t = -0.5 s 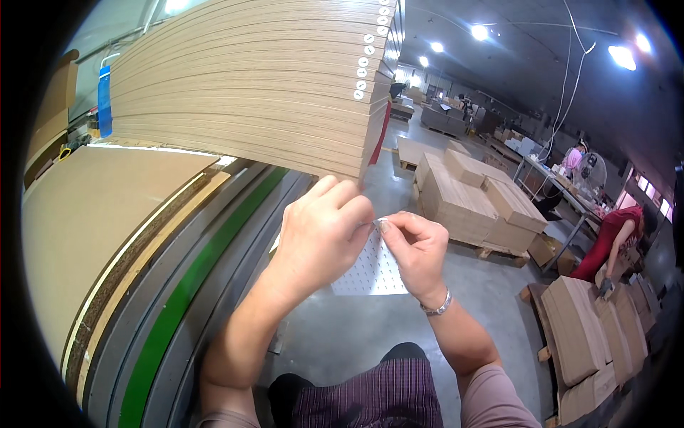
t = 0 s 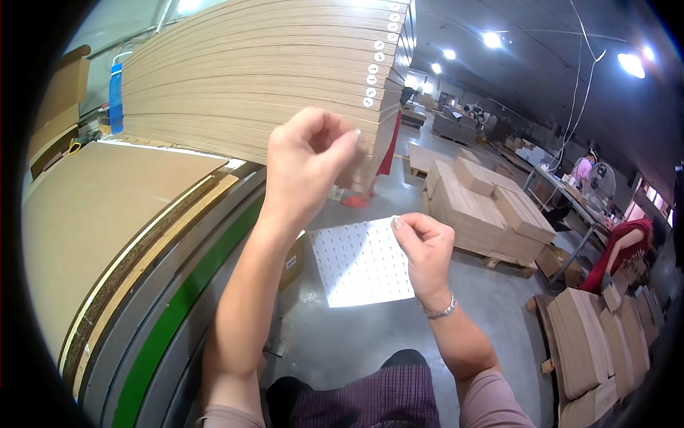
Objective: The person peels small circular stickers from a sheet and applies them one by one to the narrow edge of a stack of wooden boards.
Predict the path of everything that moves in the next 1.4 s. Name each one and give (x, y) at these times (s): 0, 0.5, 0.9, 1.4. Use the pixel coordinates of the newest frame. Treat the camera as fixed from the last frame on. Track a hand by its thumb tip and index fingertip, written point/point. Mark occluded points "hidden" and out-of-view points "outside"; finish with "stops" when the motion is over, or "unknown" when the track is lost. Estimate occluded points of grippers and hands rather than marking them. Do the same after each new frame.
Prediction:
small round white sticker: (356, 134) (369, 115) stops
left hand: (357, 138)/(349, 142) (363, 117)/(359, 122) (361, 114)/(352, 123) (389, 197)/(381, 194)

